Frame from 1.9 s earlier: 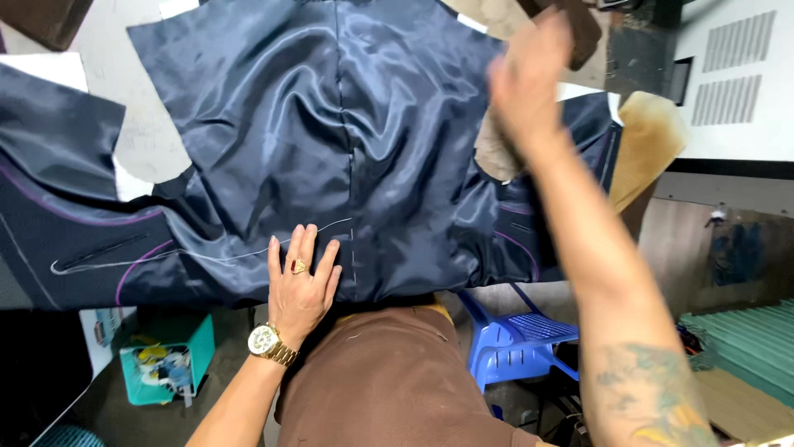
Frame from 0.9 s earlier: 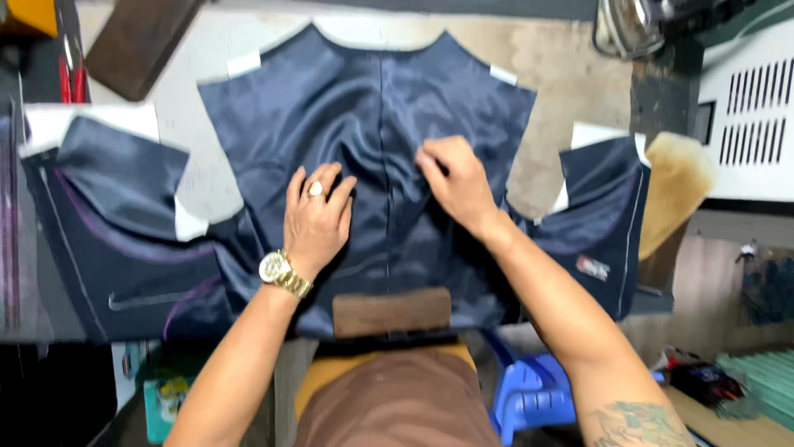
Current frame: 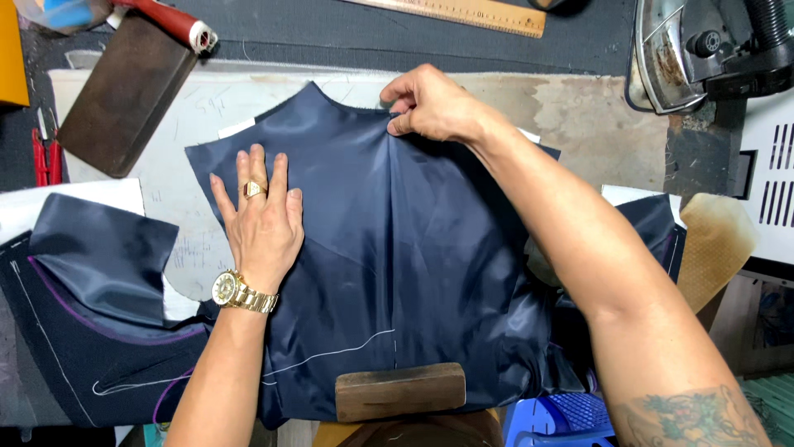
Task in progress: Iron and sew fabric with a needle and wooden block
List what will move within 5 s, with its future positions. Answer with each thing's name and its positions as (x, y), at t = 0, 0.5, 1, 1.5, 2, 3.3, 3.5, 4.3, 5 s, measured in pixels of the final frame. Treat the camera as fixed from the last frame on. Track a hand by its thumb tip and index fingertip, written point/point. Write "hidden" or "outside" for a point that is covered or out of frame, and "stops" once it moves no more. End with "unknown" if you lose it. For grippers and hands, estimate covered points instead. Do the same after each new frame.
dark flat pressing block: (128, 97) (128, 97) (128, 97) (128, 97) (128, 97) (128, 97) (128, 97) (128, 97) (375, 251)
left hand: (294, 190)/(281, 154) (311, 185)/(299, 152) (314, 183)/(299, 153) (381, 223)/(378, 197) (385, 179)/(388, 155) (358, 172)/(362, 148) (370, 208)/(376, 183) (284, 141)/(288, 114) (349, 273)/(349, 229)
right hand: (390, 134)/(381, 99) (388, 135)/(385, 106) (390, 133)/(384, 106) (385, 135)/(390, 105) (383, 131)/(390, 102) (400, 150)/(389, 141) (402, 158)/(388, 140) (415, 146)/(394, 138) (382, 117)/(392, 116)

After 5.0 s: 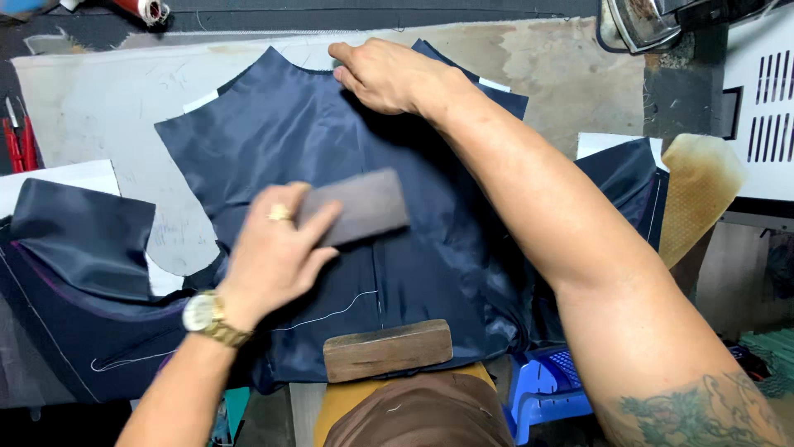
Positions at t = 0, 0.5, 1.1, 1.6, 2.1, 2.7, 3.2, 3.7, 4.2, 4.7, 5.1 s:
brown wooden block: (388, 350) (388, 350) (388, 350) (388, 350) (388, 350) (388, 350) (388, 350) (387, 351) (333, 197) (372, 338) (362, 343)
dark flat pressing block: (344, 211) (338, 82) (336, 81) (333, 83) (324, 85) (383, 185) (334, 75) (333, 110) stops
steam iron: (664, 19) (664, 19) (664, 19) (470, 195) (362, 199) (341, 68) (362, 135) (382, 202) (387, 322) (499, 410) (401, 260)
left hand: (318, 234)/(311, 189) (323, 122)/(325, 79) (322, 126)/(326, 80) (325, 123)/(329, 78) (321, 122)/(325, 74) (365, 211)/(379, 181) (343, 152)/(362, 108) (370, 370)/(400, 354) (317, 243)/(318, 211) (364, 373)/(386, 359) (364, 366)/(375, 347)
right hand: (336, 73)/(348, 72) (515, 4)/outside (693, 11)/outside (502, 163)/(518, 169) (332, 222)/(377, 191) (290, 39)/(347, 20) unknown

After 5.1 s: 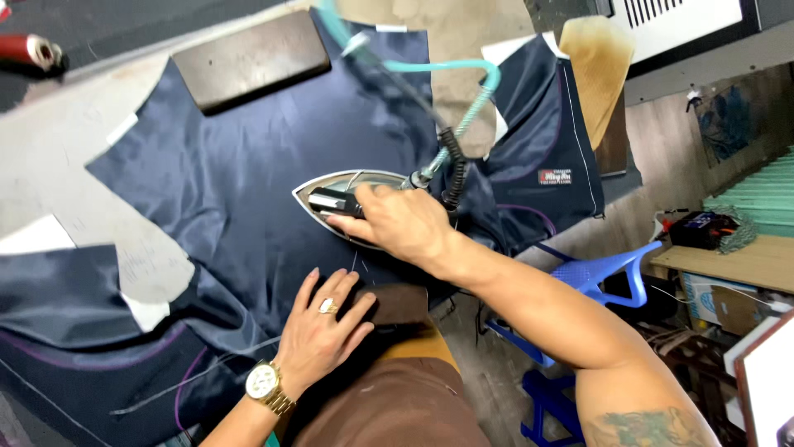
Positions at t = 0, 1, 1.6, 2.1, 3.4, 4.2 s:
dark flat pressing block: (252, 62) (254, 65) outside (313, 96) (183, 48) (183, 48)
steam iron: (362, 207) (360, 24) outside (488, 94) (52, 160) (86, 134)
left hand: (362, 310)/(365, 288) (259, 112)/(243, 66) (363, 40)/(376, 2) (317, 138)/(315, 105) (197, 316)/(209, 314) (115, 283)/(120, 271)
right hand: (337, 223)/(378, 203) (334, 14)/(377, 1) outside (499, 78)/(514, 77) (17, 126)/(75, 86) (51, 111)/(74, 94)

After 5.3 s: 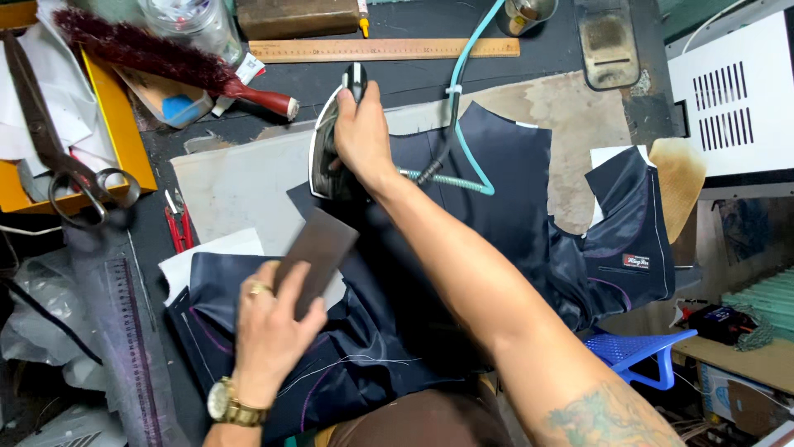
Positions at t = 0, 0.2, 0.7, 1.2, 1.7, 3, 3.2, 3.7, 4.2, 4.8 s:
brown wooden block: (465, 346) (465, 346) (465, 346) (465, 346) (465, 346) (465, 346) (456, 340) (466, 334) (498, 348) (504, 345)
dark flat pressing block: (313, 258) (311, 220) (307, 132) (450, 162) (490, 178) (283, 163) (265, 208) hidden hidden hidden
steam iron: (341, 139) (319, 128) (587, 204) (607, 224) (647, 116) (646, 123) stops
needle with white thread: (265, 392) (265, 392) (265, 392) hidden hidden hidden hidden (267, 403) (309, 383) (476, 306)
left hand: (319, 287)/(302, 251) (397, 294)/(398, 261) (320, 174)/(310, 143) (442, 199)/(448, 172) (473, 201)/(476, 174) (284, 176)/(276, 143) (239, 243)/(233, 227) (254, 396)/(250, 396) (281, 376)/(285, 381) (473, 316)/(472, 312)
right hand: (344, 91)/(348, 104) (329, 58)/(330, 70) (612, 163)/(601, 167) (594, 211)/(593, 190) (587, 113)/(586, 95) (528, 298)/(531, 285) (483, 371)/(484, 349) (473, 367)/(473, 347) (508, 367)/(494, 352) (481, 312)/(472, 296)

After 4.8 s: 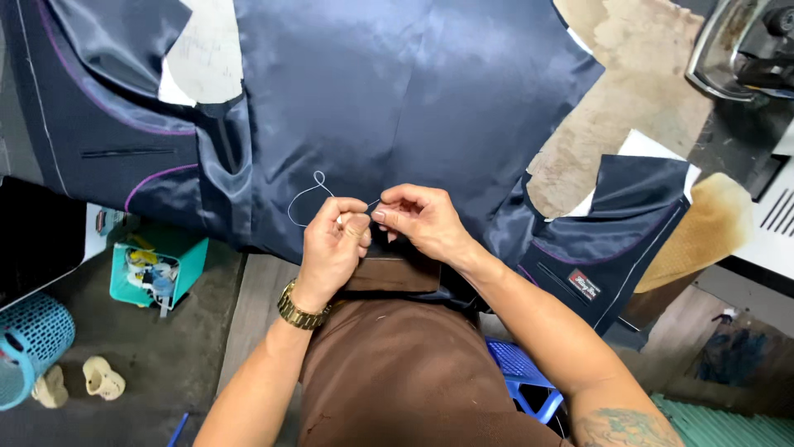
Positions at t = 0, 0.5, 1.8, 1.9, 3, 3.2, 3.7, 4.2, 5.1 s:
needle with white thread: (371, 205) (371, 204) (381, 195) (381, 195) (383, 195) (383, 191) (385, 168) (132, 122) (207, 185)
left hand: (359, 212)/(364, 210) (375, 221)/(383, 218) (378, 209)/(385, 207) (378, 208)/(384, 206) (377, 208)/(383, 210) (377, 200)/(382, 201) (384, 178)/(378, 163) (185, 142)/(170, 137) (207, 166)/(203, 160)
right hand: (375, 217)/(378, 197) (394, 180)/(392, 176) (400, 180)/(394, 178) (401, 180)/(395, 180) (402, 180)/(392, 181) (404, 178)/(396, 178) (393, 161)/(396, 144) (365, 206)/(386, 146) (376, 192)/(391, 150)

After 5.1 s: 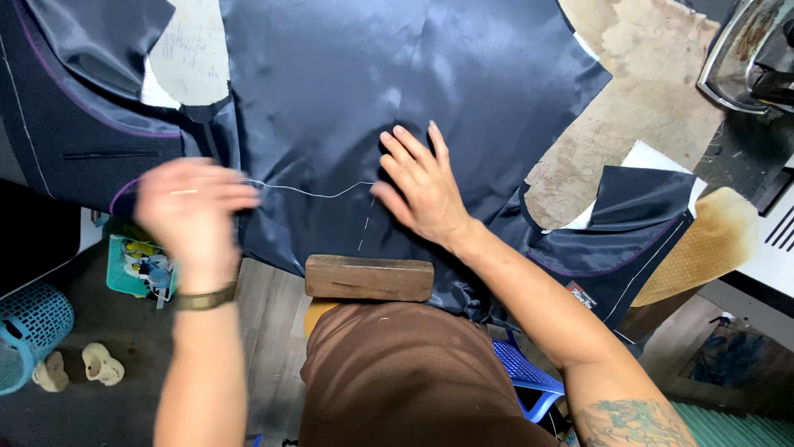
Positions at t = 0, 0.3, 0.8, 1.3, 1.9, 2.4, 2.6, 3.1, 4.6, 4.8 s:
brown wooden block: (368, 278) (368, 278) (368, 278) (368, 278) (368, 278) (368, 278) (368, 278) (368, 278) (387, 249) (386, 249)
needle with white thread: (185, 192) (372, 182) (382, 177) (382, 179) (387, 173) (391, 174) (390, 173) (317, 122) (373, 161) (375, 160)
left hand: (185, 172)/(180, 166) (369, 193)/(377, 191) (378, 188)/(384, 192) (379, 191)/(385, 192) (378, 180)/(385, 185) (382, 179)/(386, 183) (384, 180)/(387, 184) (346, 112)/(350, 112) (354, 160)/(363, 154) (374, 173)/(380, 177)
right hand: (364, 200)/(380, 157) (395, 159)/(390, 154) (396, 157)/(392, 152) (399, 162)/(393, 163) (400, 162)/(391, 159) (402, 159)/(393, 155) (394, 149)/(397, 135) (392, 138)/(404, 114) (378, 256)/(371, 233) (402, 183)/(395, 176)

